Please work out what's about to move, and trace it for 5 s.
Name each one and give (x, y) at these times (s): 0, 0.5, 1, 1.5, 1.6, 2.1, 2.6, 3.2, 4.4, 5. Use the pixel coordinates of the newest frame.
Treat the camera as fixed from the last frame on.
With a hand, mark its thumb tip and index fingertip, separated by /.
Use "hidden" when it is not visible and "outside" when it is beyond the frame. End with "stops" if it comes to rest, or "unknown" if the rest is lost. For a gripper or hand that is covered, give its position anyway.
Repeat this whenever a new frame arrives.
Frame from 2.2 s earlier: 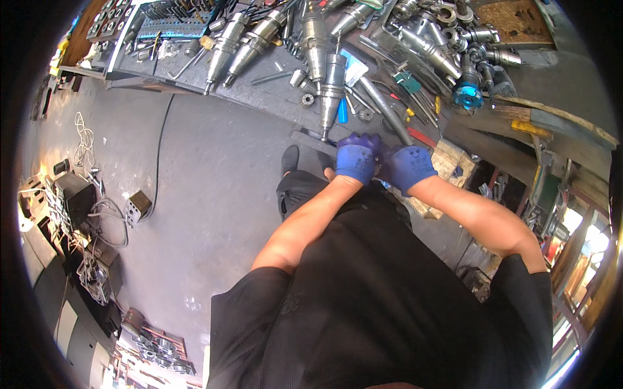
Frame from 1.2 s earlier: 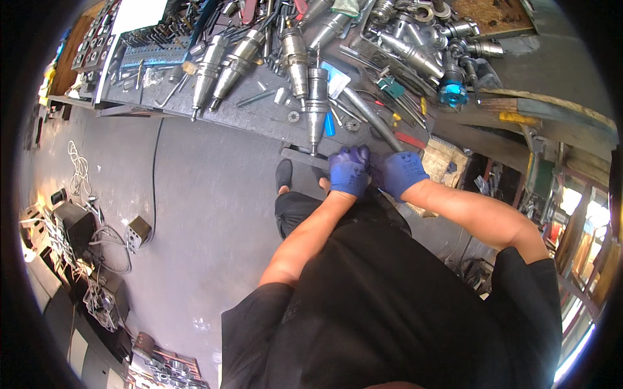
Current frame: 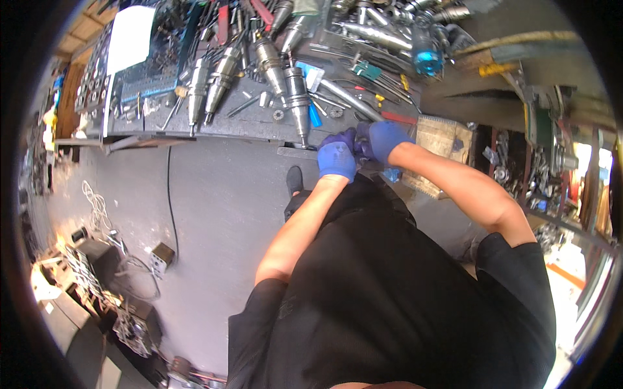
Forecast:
round steel collet nut with collet: hidden (446, 170) (513, 187) (460, 168) (449, 166) (344, 159) (351, 141) (351, 140) (340, 144) (340, 143)
steel shank milling cutter: hidden (462, 168) (510, 183) (490, 173) (482, 165) (372, 132) (357, 137) (351, 136) (341, 140) (340, 140)
left hand: (361, 153)/(355, 135) (453, 191)/(452, 149) (521, 189)/(506, 171) (457, 151)/(465, 151) (444, 148)/(455, 147) (348, 158)/(341, 149) (361, 140)/(342, 125) (360, 140)/(341, 126) (351, 141)/(334, 130) (354, 144)/(333, 131)
right hand: (361, 149)/(362, 138) (470, 148)/(458, 157) (517, 168)/(510, 176) (497, 166)/(486, 166) (483, 163)/(473, 162) (368, 137)/(366, 129) (362, 131)/(358, 121) (378, 100)/(379, 96) (388, 157)/(383, 158) (383, 155)/(374, 164)

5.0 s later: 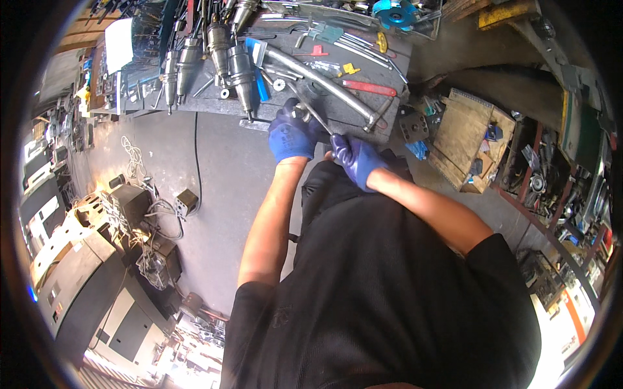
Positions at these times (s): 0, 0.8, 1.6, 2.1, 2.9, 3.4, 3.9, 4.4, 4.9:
large flat steel spanner: (311, 109) (311, 98) (301, 89) (306, 65) (313, 111) (322, 96) (350, 103) (320, 104) (325, 86)
right hand: (336, 133)/(338, 141) (329, 128)/(328, 137) (326, 125)/(324, 139) (329, 120)/(324, 125) (332, 131)/(335, 139) (345, 129)/(344, 146) (375, 145)/(373, 160) (349, 134)/(353, 148) (348, 128)/(348, 142)

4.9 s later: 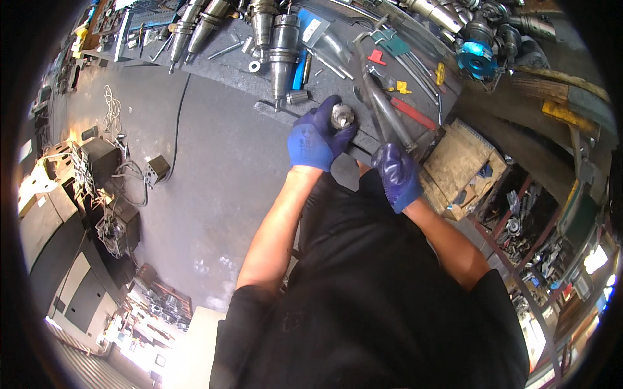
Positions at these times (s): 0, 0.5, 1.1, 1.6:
round steel collet nut with collet: (341, 119) (339, 116) (337, 114) (355, 136)
steel shank milling cutter: (342, 115) (340, 113) (339, 111) (328, 120)
large flat steel spanner: (371, 95) (350, 110) (380, 79) (394, 78)
left hand: (355, 125)/(338, 100) (353, 125)/(340, 100) (352, 120)/(333, 98) (370, 156)/(363, 137)
right hand: (384, 149)/(375, 161) (369, 151)/(365, 158) (395, 134)/(397, 134) (407, 110)/(422, 105)

